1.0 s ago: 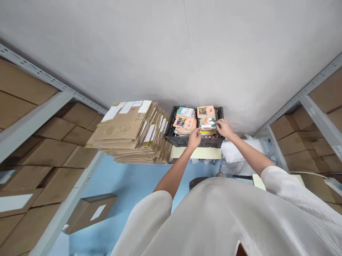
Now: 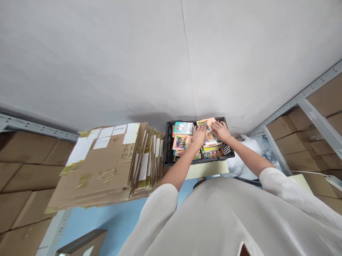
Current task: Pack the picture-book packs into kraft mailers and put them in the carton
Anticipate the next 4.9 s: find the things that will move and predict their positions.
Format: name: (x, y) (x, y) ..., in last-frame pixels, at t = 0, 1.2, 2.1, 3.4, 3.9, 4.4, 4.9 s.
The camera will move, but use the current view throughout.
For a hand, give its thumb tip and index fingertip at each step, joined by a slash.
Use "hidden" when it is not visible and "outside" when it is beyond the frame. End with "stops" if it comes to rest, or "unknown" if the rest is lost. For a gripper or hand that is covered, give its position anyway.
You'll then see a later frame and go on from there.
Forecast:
small pink picture book: (207, 125) (271, 163) (302, 210) (293, 206) (293, 208) (292, 209) (293, 202)
left hand: (205, 133)/(207, 125) (265, 165)/(268, 166) (297, 203)/(294, 205) (284, 203)/(290, 203) (283, 207)/(289, 209) (283, 208)/(289, 210) (298, 197)/(298, 196)
right hand: (213, 130)/(209, 126) (280, 172)/(272, 166) (310, 222)/(302, 217) (291, 211)/(290, 208) (294, 215)/(293, 213) (294, 214)/(295, 214) (297, 208)/(292, 203)

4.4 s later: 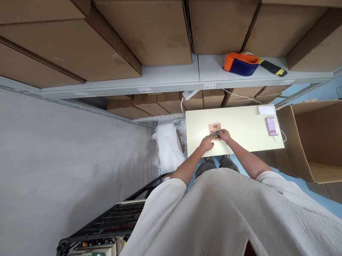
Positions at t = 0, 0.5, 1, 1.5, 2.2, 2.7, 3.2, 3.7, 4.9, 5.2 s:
small pink picture book: (215, 131) (209, 132) (206, 132) (206, 132) (216, 129) (207, 131) (207, 132) (197, 122) (194, 119) (194, 119)
left hand: (212, 143)/(215, 135) (204, 129)/(205, 125) (205, 141)/(206, 135) (206, 144)/(206, 137) (217, 133)/(218, 128) (203, 138)/(203, 130) (205, 146)/(208, 139) (197, 139)/(197, 131) (199, 144)/(196, 132) (207, 148)/(205, 137)
right hand: (218, 133)/(218, 131) (212, 133)/(209, 133) (212, 139)/(210, 136) (212, 139)/(211, 136) (219, 133)/(219, 131) (212, 139)/(208, 137) (217, 148)/(211, 141) (206, 139)/(201, 131) (212, 142)/(205, 134) (223, 145)/(218, 138)

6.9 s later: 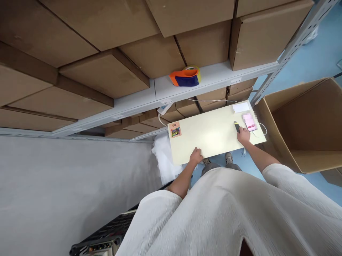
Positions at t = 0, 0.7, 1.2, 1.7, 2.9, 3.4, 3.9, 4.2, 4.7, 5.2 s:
orange and blue tape dispenser: (185, 77) (185, 77) (185, 78) (206, 104) (231, 128) stops
translucent white wrapping sheet: hidden hidden hidden hidden hidden hidden hidden hidden (151, 160) (165, 155)
left hand: (200, 157)/(200, 151) (199, 154)/(200, 150) (199, 156)/(201, 151) (199, 154)/(200, 151) (200, 154)/(201, 150) (189, 160)/(188, 153) (168, 181)/(166, 174) (162, 181)/(160, 175) (161, 170)/(160, 167) (172, 159)/(170, 159)
right hand: (239, 133)/(239, 131) (212, 100)/(211, 91) (189, 83)/(191, 74) (208, 115)/(208, 110) (229, 134)/(231, 132) (204, 138)/(203, 136) (172, 159)/(173, 157) (164, 162)/(164, 160) (161, 157)/(162, 157) (171, 152)/(172, 153)

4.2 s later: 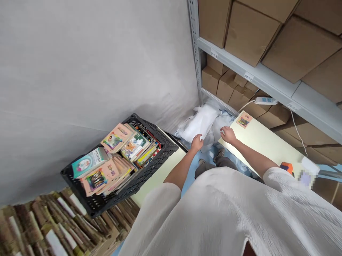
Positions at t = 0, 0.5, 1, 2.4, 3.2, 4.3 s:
translucent white wrapping sheet: hidden (201, 118) (201, 123) (232, 115) (246, 143) (244, 141)
left hand: (201, 140)/(203, 135) (199, 131)/(200, 128) (201, 131)/(200, 129) (236, 119)/(246, 112) (238, 147)/(238, 146) (235, 138)/(240, 130)
right hand: (222, 133)/(220, 131) (210, 124)/(209, 124) (208, 127)/(207, 127) (249, 124)/(246, 122) (248, 155)/(248, 152) (246, 134)/(245, 133)

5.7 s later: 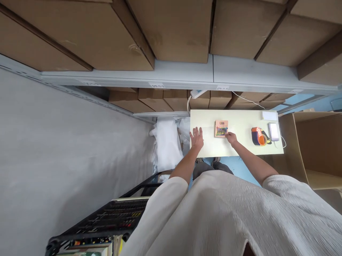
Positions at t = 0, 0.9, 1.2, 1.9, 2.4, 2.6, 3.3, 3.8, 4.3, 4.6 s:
small pink picture book: (221, 129) (221, 137) (221, 137) (220, 136) (219, 135) (219, 135) (218, 135) (209, 137) stops
translucent white wrapping sheet: (214, 135) (216, 138) (216, 138) (217, 138) (214, 137) (214, 136) (214, 137) (208, 139) stops
left hand: (202, 140)/(200, 128) (222, 148)/(225, 141) (222, 149)/(228, 142) (219, 150)/(223, 141) (214, 148)/(217, 140) (217, 145)/(221, 138) (223, 142)/(220, 136) (206, 141)/(207, 137) (201, 142)/(199, 136) (204, 143)/(204, 137)
right hand: (225, 134)/(226, 136) (231, 141)/(233, 138) (231, 142)/(232, 140) (227, 141)/(228, 137) (220, 143)/(219, 138) (222, 143)/(219, 138) (223, 133)/(222, 139) (213, 139)/(211, 140) (211, 143)/(210, 141) (211, 142)/(210, 139)

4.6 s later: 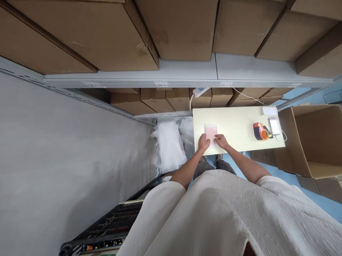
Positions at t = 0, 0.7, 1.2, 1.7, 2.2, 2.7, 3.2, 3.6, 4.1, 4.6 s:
black and yellow utility knife: (269, 133) (269, 133) (265, 130) (264, 128) (267, 116) (227, 133) (213, 132) (211, 130) (214, 148) (222, 138)
left hand: (208, 140)/(207, 135) (229, 137)/(231, 133) (240, 141)/(242, 138) (237, 141)/(239, 138) (234, 140)/(236, 136) (208, 144)/(210, 140) (201, 145)/(203, 140) stops
right hand: (215, 139)/(214, 137) (254, 134)/(251, 131) (267, 135)/(264, 132) (265, 133)/(264, 131) (264, 119)/(261, 118) (226, 136)/(225, 133) (215, 132)/(216, 134) (213, 130)/(213, 131) (216, 149)/(218, 150) (225, 139)/(227, 143)

